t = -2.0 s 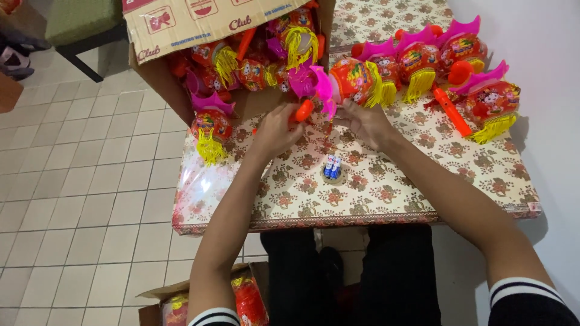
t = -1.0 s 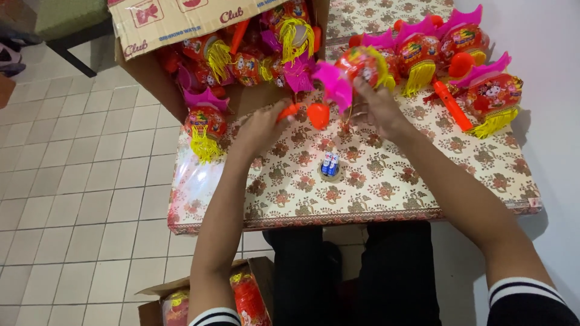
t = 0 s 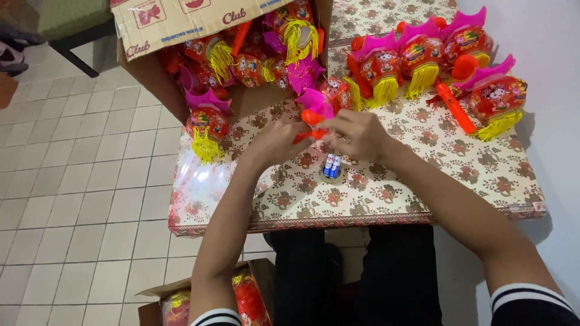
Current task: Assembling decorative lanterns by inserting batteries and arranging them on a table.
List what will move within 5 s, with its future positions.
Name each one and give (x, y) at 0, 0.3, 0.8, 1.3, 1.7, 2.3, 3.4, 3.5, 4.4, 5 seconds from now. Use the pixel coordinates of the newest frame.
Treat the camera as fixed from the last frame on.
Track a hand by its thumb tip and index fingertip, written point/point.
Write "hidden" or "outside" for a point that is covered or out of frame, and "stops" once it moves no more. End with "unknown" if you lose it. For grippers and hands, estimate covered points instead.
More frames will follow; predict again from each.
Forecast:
orange lantern handle: (304, 137) (309, 129) (314, 132) (315, 125) (310, 126) (314, 132) (309, 140) (305, 130) (298, 114) (311, 127)
blue and white battery: (336, 166) (336, 166) (336, 166) (336, 166) (336, 166) (336, 166) (336, 166) (336, 166) (336, 169) (337, 115)
blue and white battery: (329, 165) (329, 165) (329, 165) (329, 165) (329, 165) (329, 165) (329, 165) (329, 165) (329, 168) (338, 122)
left hand: (312, 144)/(310, 137) (312, 138)/(316, 124) (312, 128)/(308, 137) (313, 126)/(308, 124) (318, 132)/(310, 123) (317, 131)/(311, 129) (317, 132)/(315, 132) (317, 145)/(314, 132) (306, 111)/(311, 104) (327, 132)/(327, 118)
right hand: (326, 133)/(322, 128) (324, 132)/(325, 118) (323, 135)/(324, 122) (323, 129)/(328, 116) (324, 130)/(328, 116) (323, 129)/(329, 123) (329, 125)/(336, 123) (324, 129)/(330, 119) (326, 165)/(331, 162) (342, 108)/(345, 107)

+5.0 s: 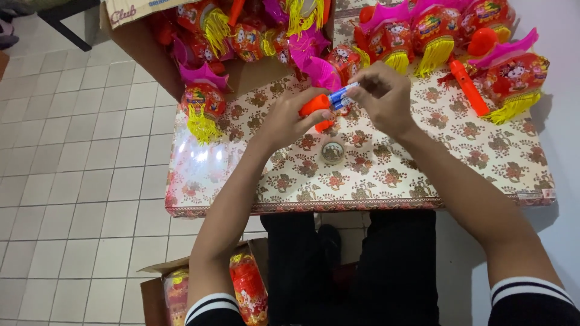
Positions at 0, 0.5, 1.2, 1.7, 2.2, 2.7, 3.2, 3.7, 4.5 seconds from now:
blue and white battery: (341, 94) (344, 106) (343, 100) (315, 106) hidden hidden hidden hidden hidden
left hand: (329, 113)/(331, 97) (334, 119)/(335, 100) (334, 116)/(334, 101) (328, 117)/(304, 117) (325, 114)/(319, 107) (324, 120)/(315, 118) (321, 121)/(324, 104) (314, 107)/(311, 104) (314, 119)/(318, 101)
right hand: (347, 87)/(351, 85) (333, 111)/(335, 98) (345, 100)/(362, 96) (332, 111)/(333, 115) (329, 119)/(329, 107) (329, 116)/(324, 108) (329, 110)/(327, 102) stops

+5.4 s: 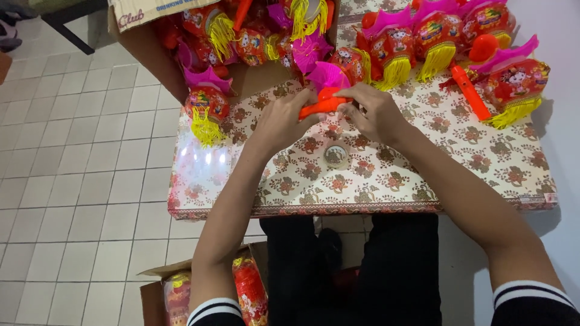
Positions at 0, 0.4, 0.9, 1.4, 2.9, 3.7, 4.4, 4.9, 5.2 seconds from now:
red lantern with pink top and yellow tassel: (343, 68) (343, 68) (343, 68) (343, 68) (343, 68) (344, 79) (346, 87) (354, 81) (350, 81)
orange lantern handle: (318, 108) (315, 107) (317, 108) (316, 108) (323, 113) (307, 93) (297, 72) (279, 61) (292, 84)
left hand: (324, 119)/(316, 107) (319, 115)/(314, 100) (319, 114)/(316, 104) (321, 110)/(314, 107) (325, 107)/(318, 119) (308, 103)/(303, 89) (292, 87)/(300, 73) (274, 72)/(279, 66) (289, 106)/(299, 99)
right hand: (337, 105)/(335, 96) (335, 108)/(334, 98) (335, 109)/(332, 97) (333, 111)/(331, 99) (328, 110)/(325, 101) (365, 81)/(355, 67) (341, 111)/(348, 69) (342, 101)/(361, 61) (342, 104)/(354, 63)

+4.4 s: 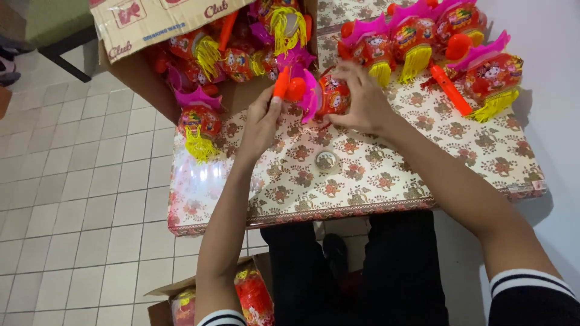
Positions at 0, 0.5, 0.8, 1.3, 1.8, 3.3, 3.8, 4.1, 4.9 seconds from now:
red lantern with pink top and yellow tassel: (330, 94) (337, 88) (334, 89) (330, 85) (331, 75) stops
orange lantern handle: (281, 85) (262, 76) (278, 97) (300, 133) (304, 125) (310, 122) (310, 121) (306, 124) (305, 129)
left hand: (277, 99)/(284, 86) (257, 87)/(263, 80) (276, 117)/(286, 109) (305, 142)/(306, 135) (309, 135)/(309, 121) (307, 129)/(310, 124) (306, 127)/(308, 123) (309, 133)/(309, 121) (312, 126)/(316, 129)
right hand: (327, 118)/(330, 78) (327, 108)/(341, 70) (327, 111)/(334, 72) (340, 101)/(324, 75) (311, 128)/(314, 112) (313, 127)/(316, 113) (317, 123)/(319, 111) (318, 125)/(319, 114) (314, 121)/(327, 126)

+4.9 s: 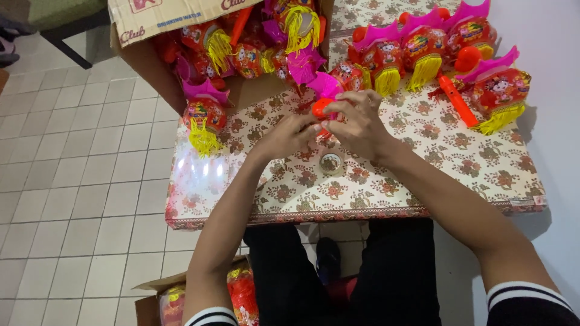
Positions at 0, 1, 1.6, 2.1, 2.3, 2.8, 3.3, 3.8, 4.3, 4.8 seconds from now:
orange lantern handle: (314, 130) (305, 121) (313, 121) (301, 105) (297, 102) (302, 107) (311, 125) (314, 120) (318, 119) (318, 120)
blue and white battery: hidden (329, 124) (335, 158) stops
blue and white battery: hidden hidden hidden (328, 109) (329, 120) (328, 155) stops
left hand: (321, 128)/(324, 131) (308, 126)/(308, 124) (324, 128)/(321, 116) (316, 112)/(313, 100) (299, 103)/(297, 103) (306, 107)/(301, 110) (314, 137)/(311, 128) (317, 124)/(321, 117) (319, 126)/(325, 114) (316, 125)/(317, 125)
right hand: (323, 123)/(335, 129) (340, 122)/(341, 117) (325, 131)/(328, 124) (334, 114)/(333, 112) (337, 123)/(339, 117) (330, 152)/(333, 147) (324, 135)/(326, 124) (331, 125)/(333, 114) (333, 124)/(331, 113) (330, 123)/(327, 110)

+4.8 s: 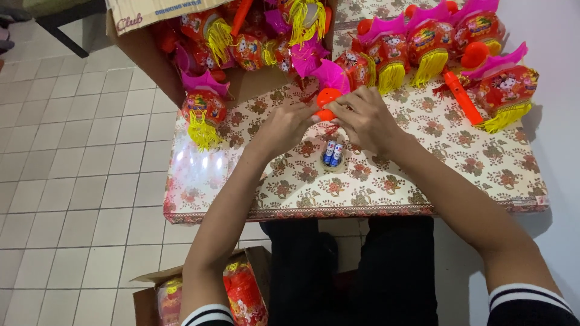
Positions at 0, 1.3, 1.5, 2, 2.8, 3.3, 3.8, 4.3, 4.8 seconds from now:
red lantern with pink top and yellow tassel: (349, 72) (349, 72) (349, 72) (349, 72) (349, 72) (346, 91) (327, 110) (338, 88) (337, 92)
orange lantern handle: (320, 115) (316, 109) (316, 111) (322, 109) (318, 111) (286, 83) (293, 84) (287, 89) (310, 98)
left hand: (318, 120)/(318, 120) (319, 117)/(316, 102) (323, 124)/(314, 107) (319, 107)/(321, 107) (322, 111)/(321, 112) (286, 93)/(287, 68) (287, 84)/(291, 101) (288, 97)/(286, 77) (327, 105)/(313, 80)
right hand: (332, 118)/(329, 105) (337, 112)/(339, 102) (336, 107)/(338, 96) (334, 109)/(335, 98) (337, 104)/(343, 116) (363, 85)/(345, 73) (338, 130)/(325, 89) (334, 116)/(346, 78) (364, 84)/(354, 102)

